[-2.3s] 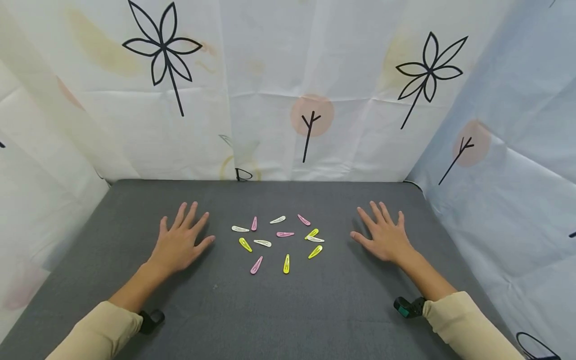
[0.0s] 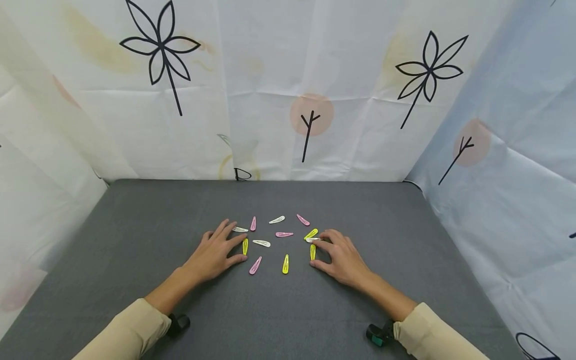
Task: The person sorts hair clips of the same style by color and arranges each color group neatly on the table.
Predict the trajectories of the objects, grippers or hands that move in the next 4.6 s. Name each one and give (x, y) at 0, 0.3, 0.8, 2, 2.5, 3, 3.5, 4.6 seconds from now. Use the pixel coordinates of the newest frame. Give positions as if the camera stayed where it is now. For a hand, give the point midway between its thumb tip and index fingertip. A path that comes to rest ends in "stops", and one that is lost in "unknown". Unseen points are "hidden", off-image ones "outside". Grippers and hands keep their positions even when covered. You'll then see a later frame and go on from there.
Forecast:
yellow hair clip: (245, 246) (246, 246) (230, 243) (201, 236) stops
left hand: (244, 248) (245, 249) (229, 246) (199, 240) (217, 240) (274, 264) (284, 268) (283, 261)

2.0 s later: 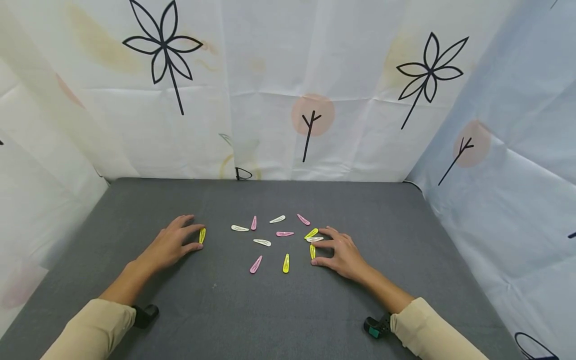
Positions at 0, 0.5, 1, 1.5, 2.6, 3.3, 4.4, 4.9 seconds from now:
yellow hair clip: (286, 264) (286, 264) (286, 264) (286, 264) (289, 260) (288, 263) (216, 238) (209, 236)
left hand: (199, 239) (218, 239) (274, 263) (284, 267) (284, 260) (289, 266) (215, 241) (208, 238)

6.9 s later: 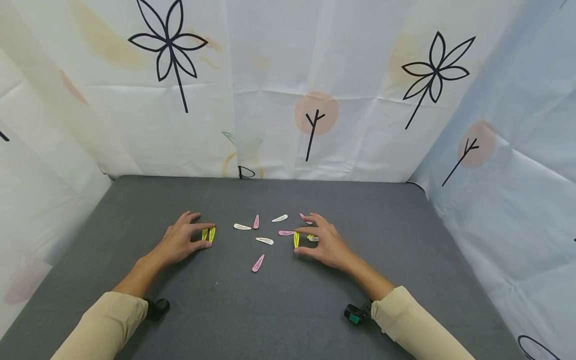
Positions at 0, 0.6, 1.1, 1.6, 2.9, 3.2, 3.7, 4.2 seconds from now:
yellow hair clip: (296, 240) (242, 231) (224, 233) stops
right hand: (293, 243) (237, 235) (219, 236) (215, 236) (302, 233) (317, 235) (313, 238) (311, 237)

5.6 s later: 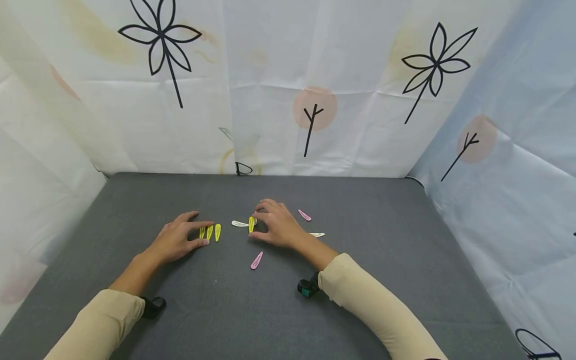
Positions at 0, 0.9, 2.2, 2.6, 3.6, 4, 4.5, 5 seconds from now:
yellow hair clip: (251, 225) (226, 230) stops
right hand: (249, 228) (221, 232) (290, 237) (314, 237) stops

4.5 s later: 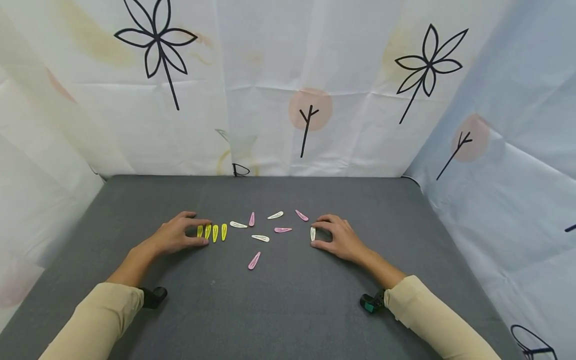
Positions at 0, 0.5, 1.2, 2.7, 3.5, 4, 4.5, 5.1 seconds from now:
white hair clip: (238, 224) (238, 224) (238, 225) (231, 233) (198, 254) stops
left hand: (207, 234) (210, 227) (234, 231) (230, 236) (196, 258) (196, 258) (206, 251) (251, 242)

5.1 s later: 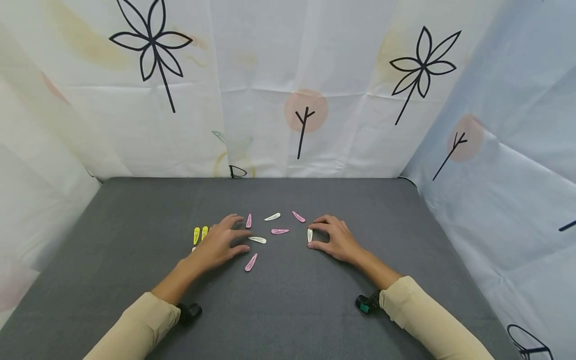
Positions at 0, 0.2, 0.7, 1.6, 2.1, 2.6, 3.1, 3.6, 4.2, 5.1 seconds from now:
white hair clip: (258, 239) (258, 239) (259, 240) (262, 242) (260, 242) (261, 243) (262, 246) (262, 246) (231, 246) (201, 256)
left hand: (248, 243) (252, 242) (254, 241) (256, 246) (254, 243) (259, 245) (261, 245) (262, 250) (230, 249) (199, 260)

